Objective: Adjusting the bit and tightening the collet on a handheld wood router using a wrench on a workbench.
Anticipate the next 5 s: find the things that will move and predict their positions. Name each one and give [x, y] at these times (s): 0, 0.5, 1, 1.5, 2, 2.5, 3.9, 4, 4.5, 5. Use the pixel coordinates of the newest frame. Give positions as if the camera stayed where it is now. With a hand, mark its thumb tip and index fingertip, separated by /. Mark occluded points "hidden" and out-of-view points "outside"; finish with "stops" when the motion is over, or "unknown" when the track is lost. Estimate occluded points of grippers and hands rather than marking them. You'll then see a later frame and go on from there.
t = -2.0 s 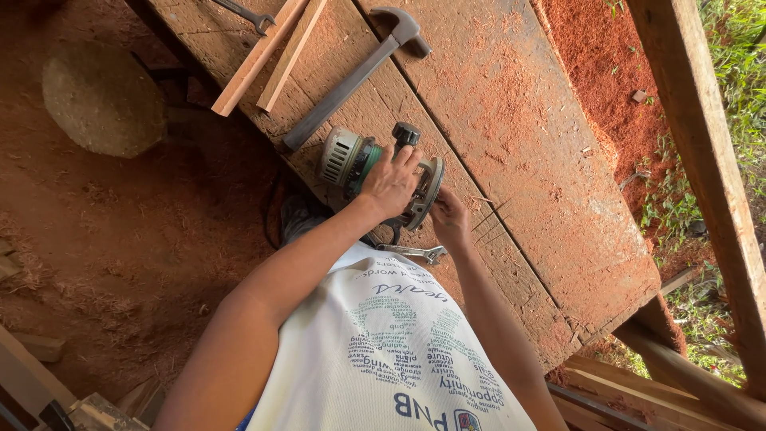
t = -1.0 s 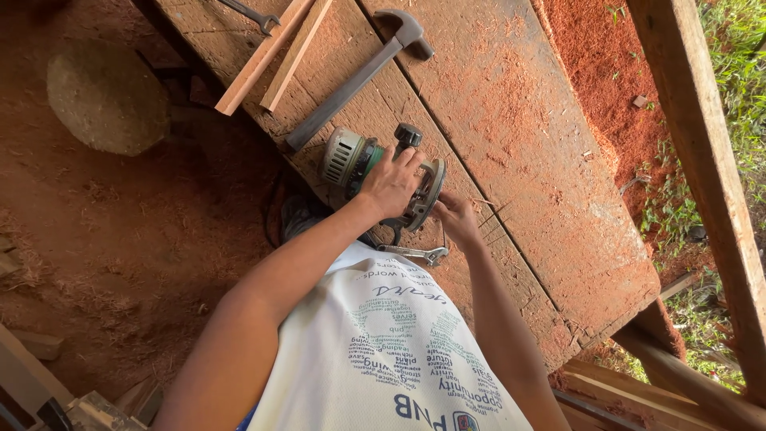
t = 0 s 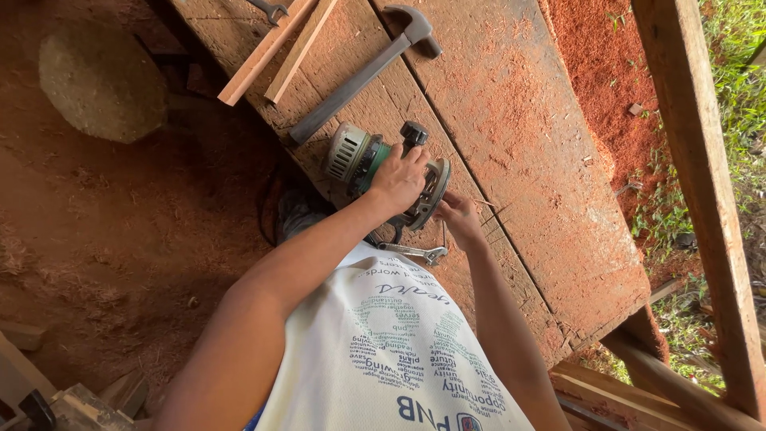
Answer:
green and grey wood router: [387, 172] [384, 175] [380, 176] [380, 175] [380, 174] [380, 174] [382, 166] [381, 166] [380, 162] [378, 158]
left hand: [415, 183]/[413, 176] [415, 183]/[412, 176] [408, 183]/[407, 180] [408, 184]/[409, 174] [402, 195]/[406, 173] [407, 191]/[415, 167] [411, 177]/[408, 170] [413, 174]/[411, 167] [408, 173]/[407, 170] [407, 170]/[406, 166]
right hand: [432, 198]/[426, 197] [434, 206]/[437, 186] [428, 204]/[426, 193] [429, 197]/[419, 195] [430, 196]/[422, 199] [433, 196]/[422, 193] [437, 190]/[427, 193] [435, 189]/[425, 193] [434, 185]/[426, 190] [437, 182]/[431, 184]

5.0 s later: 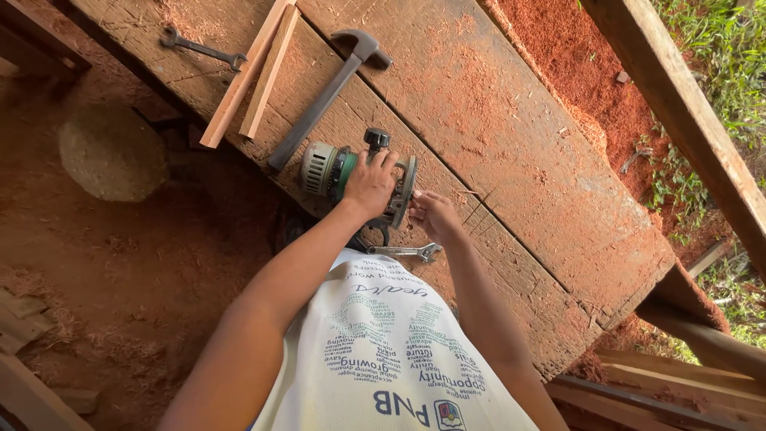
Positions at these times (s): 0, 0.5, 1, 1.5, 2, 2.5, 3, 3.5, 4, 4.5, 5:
green and grey wood router: [358, 181] [360, 180] [358, 181] [358, 183] [358, 184] [367, 184] [362, 178] [362, 176] [358, 172] [351, 173] [339, 161]
left hand: [385, 186]/[384, 183] [382, 192]/[385, 179] [390, 187]/[387, 184] [384, 190]/[383, 190] [381, 211]/[389, 184] [321, 136]/[321, 129] [338, 162]/[311, 138] [348, 201]/[355, 136] [338, 199]/[349, 138] [325, 188]/[331, 139] [317, 159]/[317, 133]
right hand: [418, 192]/[413, 195] [419, 193]/[413, 197] [417, 194]/[411, 195] [417, 194]/[409, 195] [417, 194]/[410, 197] [425, 198]/[417, 198] [390, 241]/[397, 227] [386, 239]/[398, 223] [377, 251]/[405, 235] [354, 220]/[388, 223] [362, 225]/[374, 216]

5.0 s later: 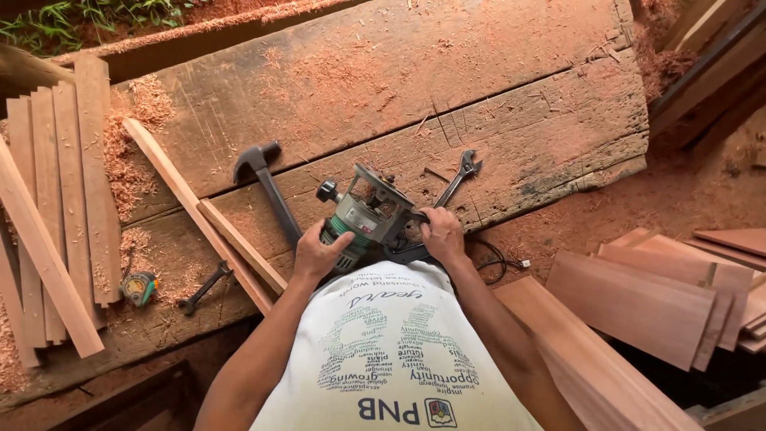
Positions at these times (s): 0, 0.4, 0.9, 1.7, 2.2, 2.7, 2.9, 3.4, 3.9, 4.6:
green and grey wood router: [363, 219] [365, 230] [366, 232] [366, 238] [369, 234] [371, 235] [370, 234] [379, 229] [379, 230] [375, 235]
left hand: [352, 239]/[333, 226] [309, 199]/[308, 193] [344, 186]/[342, 198] [347, 196]/[344, 208] [344, 201]/[335, 213] [343, 203]/[334, 211] [345, 230]/[322, 213] [378, 260]/[350, 221] [380, 263]/[347, 219] [388, 248]/[355, 219]
right hand: [425, 224]/[423, 211] [423, 226]/[424, 222] [422, 228]/[425, 222] [423, 242]/[426, 229] [425, 244]/[421, 224] [421, 241]/[423, 228] [422, 233]/[423, 223] [424, 239]/[422, 230] [440, 222]/[431, 209] [413, 195]/[411, 190]

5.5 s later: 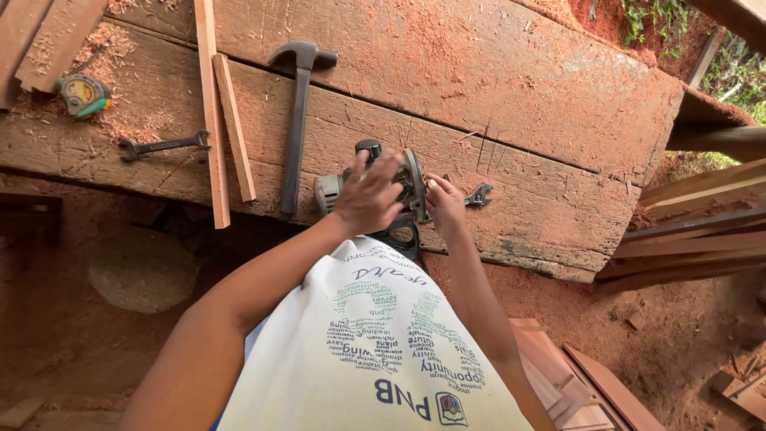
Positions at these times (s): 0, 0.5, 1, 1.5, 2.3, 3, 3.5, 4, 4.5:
left hand: [398, 209]/[393, 183] [392, 190]/[384, 174] [393, 195]/[387, 181] [397, 191]/[390, 170] [395, 196]/[390, 169] [397, 191]/[388, 179] [398, 185]/[390, 178] [364, 192]/[352, 170] [357, 230]/[356, 172]
right hand: [431, 181]/[427, 174] [425, 179]/[420, 178] [426, 179]/[422, 185] [425, 178]/[423, 189] [423, 177]/[423, 189] [424, 175]/[422, 189] [425, 172]/[425, 186] [424, 229]/[428, 220] [411, 235]/[418, 225]

